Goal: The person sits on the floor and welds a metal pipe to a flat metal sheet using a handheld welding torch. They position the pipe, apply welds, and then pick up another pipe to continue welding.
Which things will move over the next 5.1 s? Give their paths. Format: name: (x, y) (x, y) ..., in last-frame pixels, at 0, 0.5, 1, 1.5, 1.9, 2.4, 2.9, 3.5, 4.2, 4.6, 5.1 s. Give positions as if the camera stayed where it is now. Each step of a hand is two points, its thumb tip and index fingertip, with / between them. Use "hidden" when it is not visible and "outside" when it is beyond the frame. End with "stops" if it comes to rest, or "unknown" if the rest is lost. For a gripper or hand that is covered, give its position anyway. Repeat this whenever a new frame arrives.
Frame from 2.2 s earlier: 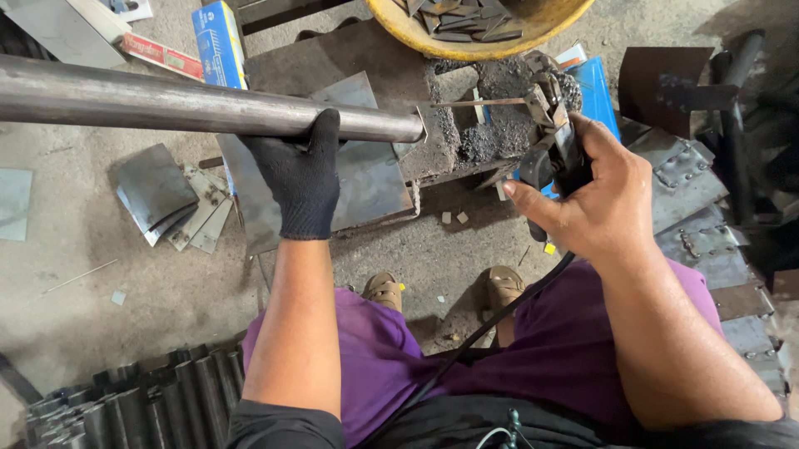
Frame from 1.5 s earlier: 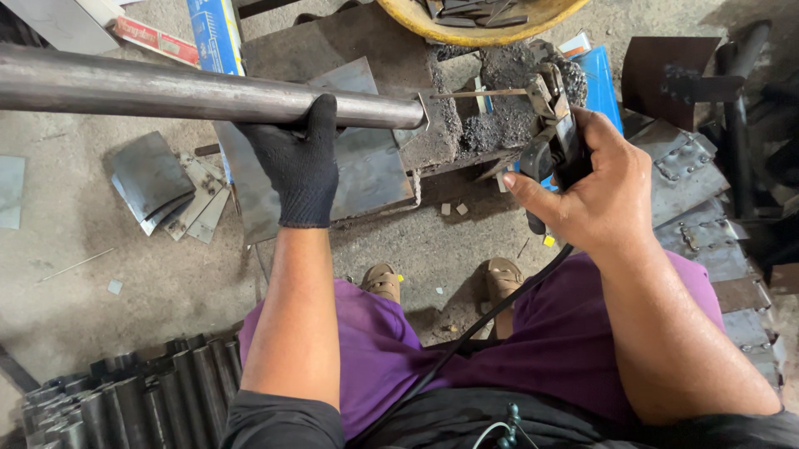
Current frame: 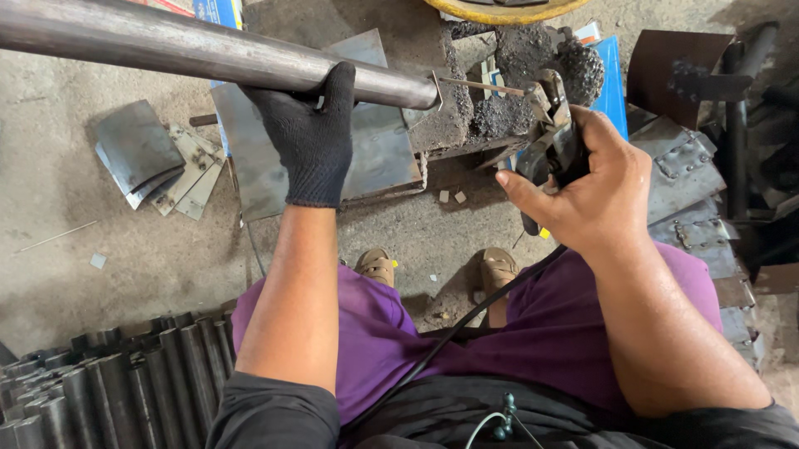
steel pipe: (218, 52) (220, 50) (221, 50) (225, 49) (224, 49) (220, 41) (218, 39) (226, 42) (230, 40) (235, 46) (239, 48)
welding electrode holder with rod and cable: (558, 135) (542, 143) (542, 143) (543, 144) (546, 142) (546, 138) (552, 136) (546, 137) (543, 133) (548, 135) (591, 113)
left hand: (345, 71)/(240, 53) (348, 72)/(243, 56) (347, 71)/(254, 49) (350, 70)/(259, 44) (353, 68)/(259, 43) (348, 62)/(246, 36) (347, 58)/(233, 38) (349, 60)/(246, 40) (351, 62)/(259, 40) (354, 63)/(247, 42) (337, 60)/(257, 40)
right hand: (507, 174)/(556, 117) (491, 179)/(540, 119) (492, 178)/(541, 120) (492, 179)/(539, 120) (499, 181)/(544, 119) (497, 175)/(542, 119) (504, 175)/(550, 121) (500, 174)/(540, 124) (500, 174)/(538, 131) (498, 173)/(541, 125) (533, 145)/(570, 107)

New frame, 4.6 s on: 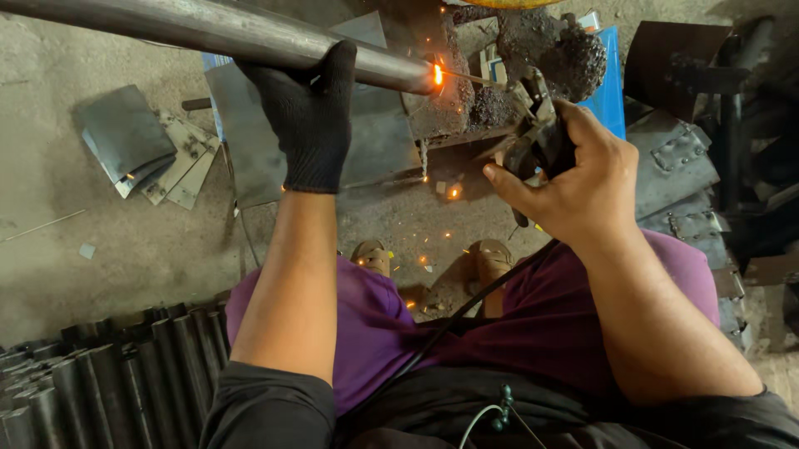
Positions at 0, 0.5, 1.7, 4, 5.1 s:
steel pipe: (225, 30) (228, 32) (283, 74) (300, 75) (210, 79)
flat metal sheet: (353, 121) (353, 121) (353, 121) (353, 121) (366, 37)
welding electrode holder with rod and cable: (544, 128) (585, 109) (390, 224) (534, 154) (466, 168)
left hand: (349, 52)/(237, 26) (331, 48)/(248, 24) (283, 47)/(265, 52) (255, 40)/(231, 44) (256, 51)/(223, 42)
right hand: (493, 166)/(537, 118) (530, 137)/(567, 101) (393, 247)/(408, 192) (605, 115)/(568, 79) (438, 197)/(474, 125)

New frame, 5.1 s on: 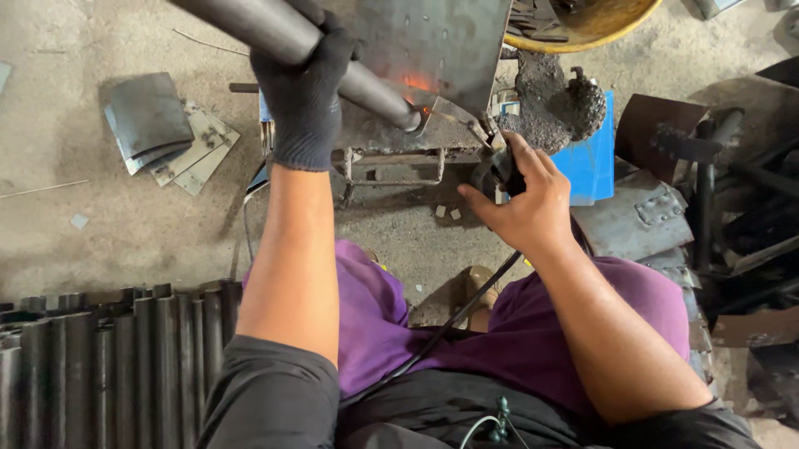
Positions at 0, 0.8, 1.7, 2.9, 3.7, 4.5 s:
steel pipe: (306, 50) (329, 54) (339, 63) (234, 71) (285, 173) (488, 220)
flat metal sheet: (431, 44) (440, 51) (441, 63) (434, 74) (573, 102) (461, 257)
welding electrode holder with rod and cable: (502, 160) (496, 163) (483, 167) (700, 190) (756, 372) (756, 372)
left hand: (349, 34)/(323, 23) (352, 19)/outside (359, 26)/(342, 31) (349, 95)/(317, 69) (390, 144)/(342, 131) (477, 218)/(488, 214)
right hand: (467, 190)/(508, 130) (467, 186)/(499, 134) (455, 192)/(489, 137) (735, 164)/(687, 152) outside (633, 158)/(638, 158)

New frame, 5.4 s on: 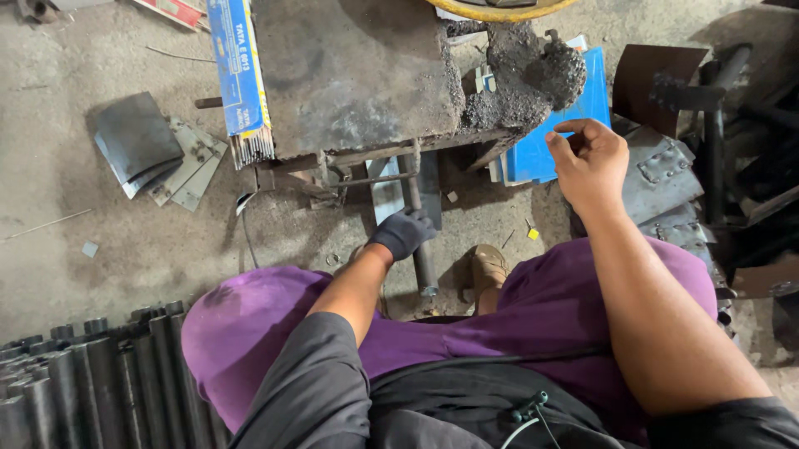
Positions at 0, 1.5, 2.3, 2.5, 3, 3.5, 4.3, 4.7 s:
steel pipe: (418, 234) (425, 211) (426, 222) (426, 216) (424, 226) (425, 223) (422, 217) (421, 211)
flat metal sheet: (399, 191) (416, 200) (410, 203) (412, 203) (411, 207) (411, 206) (402, 209) (402, 203)
welding electrode holder with rod and cable: (747, 354) (747, 354) (708, 277) (701, 265) (709, 297) (708, 311) stops
left hand: (423, 235)/(428, 237) (438, 287)/(433, 273) (452, 264)/(448, 271) (455, 266)/(451, 274) (453, 265)/(453, 277) (449, 263)/(438, 268) (445, 232)/(445, 244) (454, 237)/(422, 226)
right hand: (553, 137)/(557, 136) (611, 209)/(614, 204) (683, 297)/(659, 292) (716, 256)/(700, 247) (698, 273)/(677, 266) (715, 292)/(715, 290) (513, 215)/(512, 199) (508, 205)/(507, 191)

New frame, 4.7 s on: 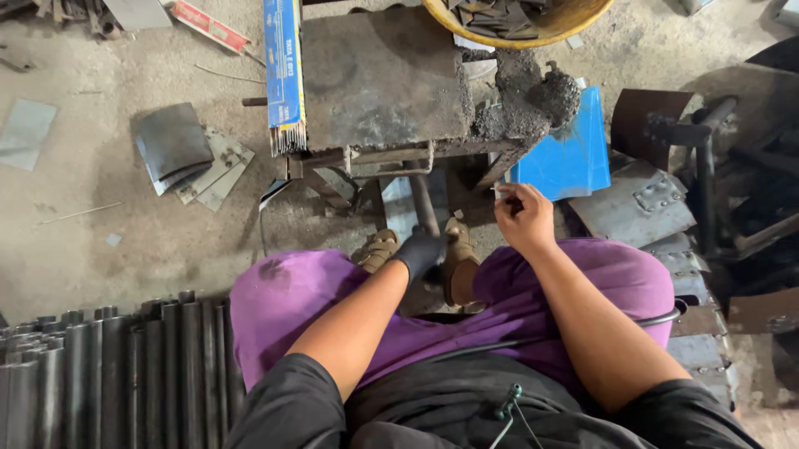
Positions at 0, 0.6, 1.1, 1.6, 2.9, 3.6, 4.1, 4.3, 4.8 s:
flat metal sheet: (409, 206) (413, 211) (420, 213) (424, 213) (400, 187) (407, 208) stops
left hand: (455, 238)/(426, 229) (451, 302)/(469, 265) (458, 309)/(474, 286) (459, 304)/(478, 269) (448, 254)/(452, 236) (419, 268)/(425, 222) (386, 235)/(379, 187) (390, 249)/(400, 201) (403, 254)/(418, 214)

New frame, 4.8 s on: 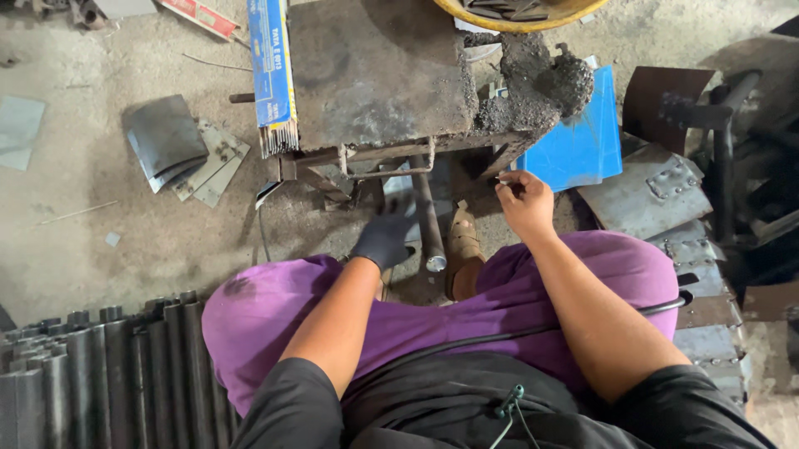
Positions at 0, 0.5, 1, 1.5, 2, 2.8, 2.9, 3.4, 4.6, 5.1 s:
steel pipe: (427, 216) (428, 207) (452, 196) (441, 206) (442, 212) (439, 213) (441, 214) (443, 208) (422, 224) (422, 224)
flat metal sheet: (412, 197) (413, 186) (416, 184) (426, 189) (425, 192) (428, 205) (431, 205) (430, 204) (416, 215) (416, 215)
welding electrode holder with rod and cable: (687, 283) (687, 283) (687, 283) (687, 283) (687, 283) (687, 283) (687, 283) (687, 283) (706, 305) (707, 281)
small square metal piece: (502, 182) (503, 181) (535, 186) (521, 184) (523, 186) (532, 189) (534, 188) (540, 192) hidden hidden
left hand: (408, 247)/(423, 205) (429, 245)/(440, 239) (468, 231)/(471, 226) (434, 246)/(449, 220) (450, 241)/(451, 196) (458, 295)/(484, 268) (460, 294)/(486, 258) (459, 275)/(464, 204) (402, 229)/(389, 173) (390, 219)/(367, 172)
right hand: (501, 185)/(502, 179) (502, 185)/(503, 181) (535, 188)/(536, 185) (525, 190)/(524, 183) (526, 190)/(530, 184) (532, 193)/(535, 186) (534, 193)/(537, 185) (537, 197)/(542, 185) (704, 293)/(702, 284) (716, 291)/(703, 283)

